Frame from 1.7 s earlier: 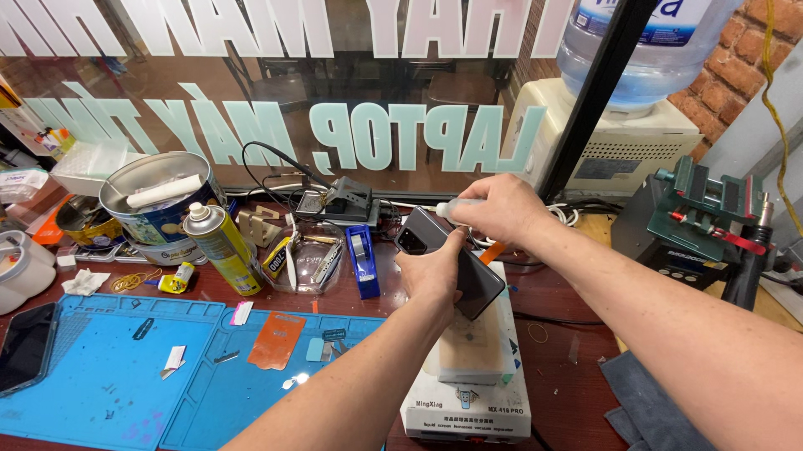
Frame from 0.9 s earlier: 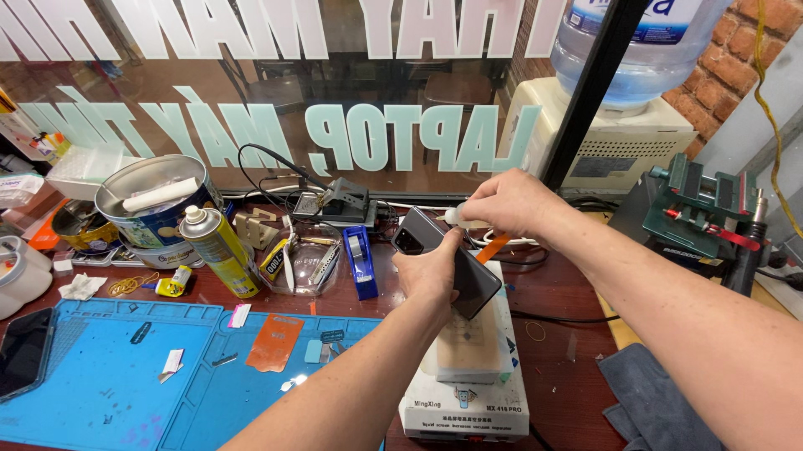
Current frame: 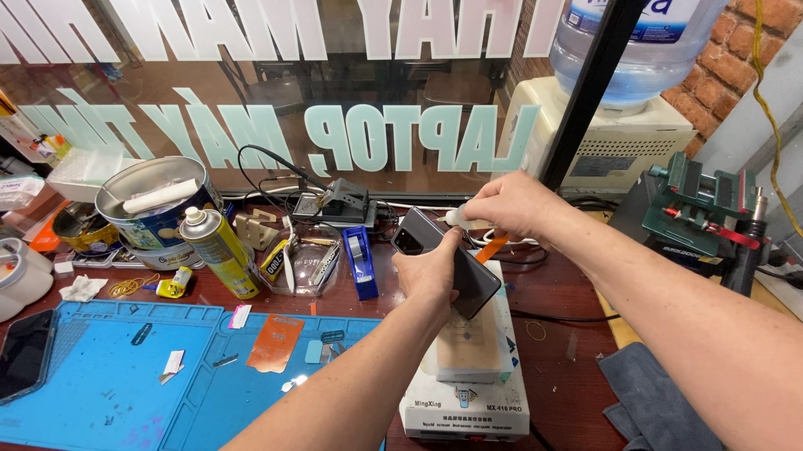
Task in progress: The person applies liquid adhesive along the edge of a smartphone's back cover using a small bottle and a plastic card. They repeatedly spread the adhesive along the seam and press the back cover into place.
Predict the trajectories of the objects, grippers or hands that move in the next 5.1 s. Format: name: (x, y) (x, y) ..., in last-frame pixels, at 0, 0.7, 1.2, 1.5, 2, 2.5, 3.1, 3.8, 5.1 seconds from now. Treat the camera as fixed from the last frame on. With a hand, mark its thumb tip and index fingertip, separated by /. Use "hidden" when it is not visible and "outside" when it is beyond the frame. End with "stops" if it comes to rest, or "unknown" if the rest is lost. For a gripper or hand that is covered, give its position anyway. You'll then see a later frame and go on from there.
small translucent squeeze bottle: (470, 218) (476, 221) (483, 219) (546, 221) (599, 342) (566, 328) (574, 330) stops
right hand: (464, 216)/(473, 223) (469, 218)/(480, 223) (475, 211)/(485, 222) (548, 216)/(532, 209) (588, 344)/(595, 331) (561, 341)/(569, 312) (522, 225)/(519, 205) (492, 256)/(491, 254) (488, 272)/(486, 271)

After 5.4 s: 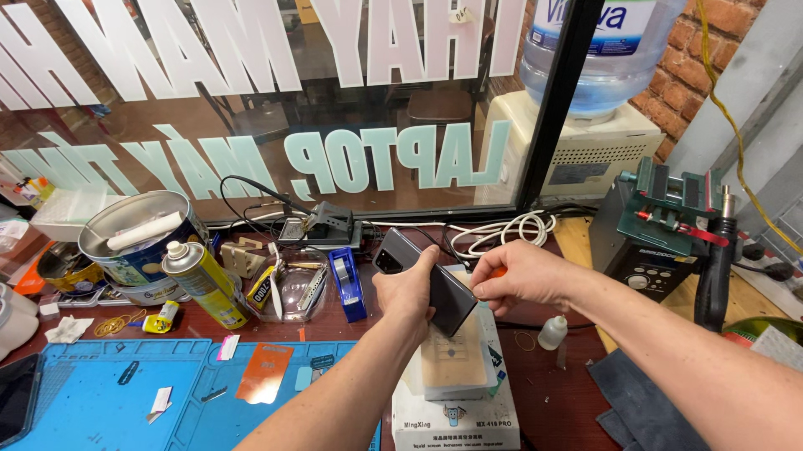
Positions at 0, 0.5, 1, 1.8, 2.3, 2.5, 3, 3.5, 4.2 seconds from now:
dark gray smartphone: (430, 281) (427, 271) (430, 310) stops
thin orange plastic card strip: (493, 273) (496, 277) (494, 269) (494, 268) (488, 291) (487, 291) (489, 299) stops
left hand: (438, 249)/(400, 274) (430, 236)/(399, 264) (382, 282)/(391, 313) (470, 344)/(457, 290) stops

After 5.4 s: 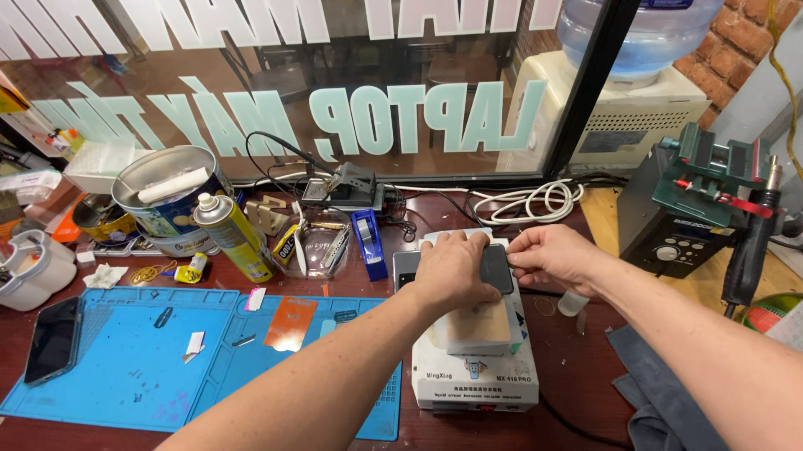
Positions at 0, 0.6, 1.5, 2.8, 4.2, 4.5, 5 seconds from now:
left hand: (498, 303)/(483, 249) (496, 305)/(482, 254) (495, 304)/(480, 252) (494, 293)/(483, 241) (494, 296)/(480, 244) (491, 298)/(483, 241) (491, 294)/(484, 233)

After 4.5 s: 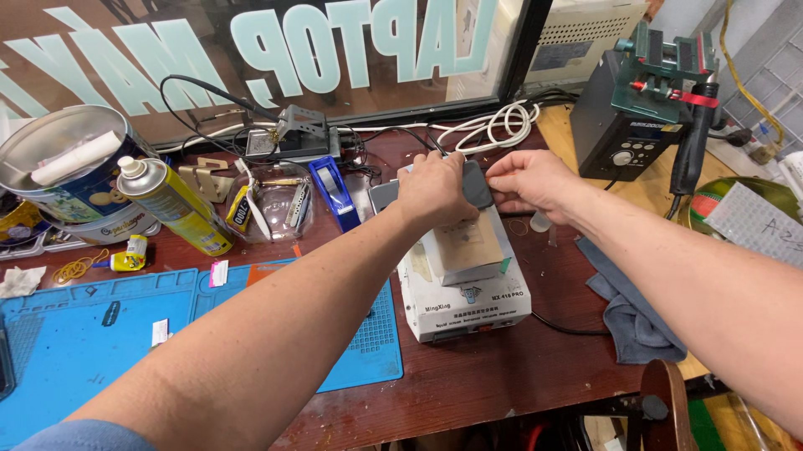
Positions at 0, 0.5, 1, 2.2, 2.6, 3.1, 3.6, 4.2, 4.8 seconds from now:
thin orange plastic card strip: (494, 178) (498, 174) (497, 173) (504, 183) (496, 160) (509, 160) (506, 167) (495, 160) (515, 172)

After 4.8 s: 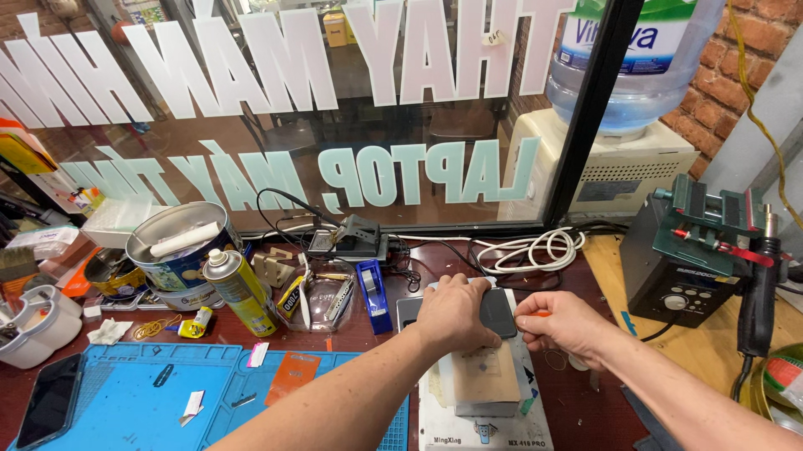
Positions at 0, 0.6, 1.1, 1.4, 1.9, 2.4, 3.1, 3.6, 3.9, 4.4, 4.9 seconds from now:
small translucent squeeze bottle: (580, 361) (580, 361) (586, 351) (594, 330) (570, 319) (569, 318) (590, 295) (592, 318) (575, 316) stops
thin orange plastic card strip: (536, 313) (535, 314) (535, 314) (535, 314) (535, 314) (535, 314) (535, 314) (535, 314) (535, 314) (518, 306) (522, 317)
right hand: (517, 321)/(517, 321) (584, 277)/(581, 280) (575, 364)/(578, 343) (582, 340)/(587, 312) (568, 332)/(559, 303) (572, 333)/(559, 303) (586, 299)/(587, 274) (585, 326)/(598, 311) (573, 329)/(584, 305) (515, 309)/(512, 309) (520, 318)/(522, 330)

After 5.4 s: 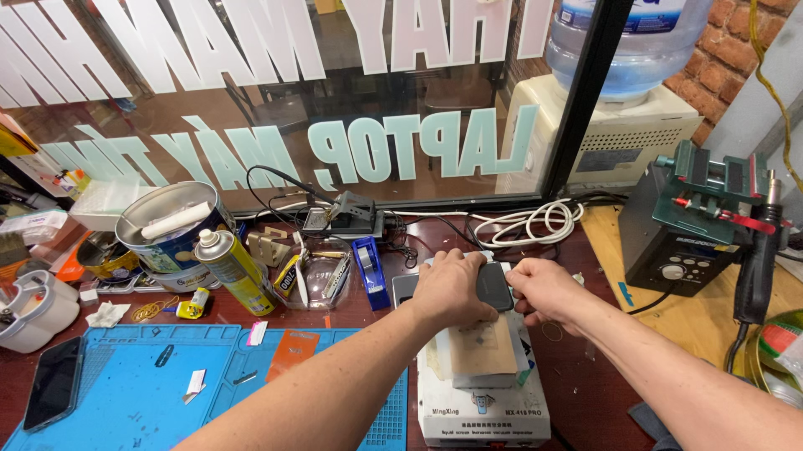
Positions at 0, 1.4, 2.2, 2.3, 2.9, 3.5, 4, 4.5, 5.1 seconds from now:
dark gray smartphone: (453, 292) (452, 292) (453, 291) (453, 290) (453, 292) (469, 310) stops
thin orange plastic card strip: (514, 278) (519, 302) (520, 297) (520, 296) (521, 303) (514, 274) (512, 275) (511, 275) (524, 274)
left hand: (494, 322)/(480, 262) (495, 320)/(481, 261) (497, 318)/(482, 263) (497, 318)/(482, 263) (492, 320)/(480, 264) (505, 302)/(467, 272) (509, 301)/(468, 278) (509, 303)/(468, 276) (504, 300)/(464, 263)
right hand: (508, 274)/(512, 291) (516, 299)/(523, 315) (514, 297)/(521, 314) (516, 297)/(522, 315) (518, 301)/(518, 315) (514, 275)/(515, 277) (515, 276)/(512, 279) (515, 273)/(514, 279) (531, 249)/(534, 246)

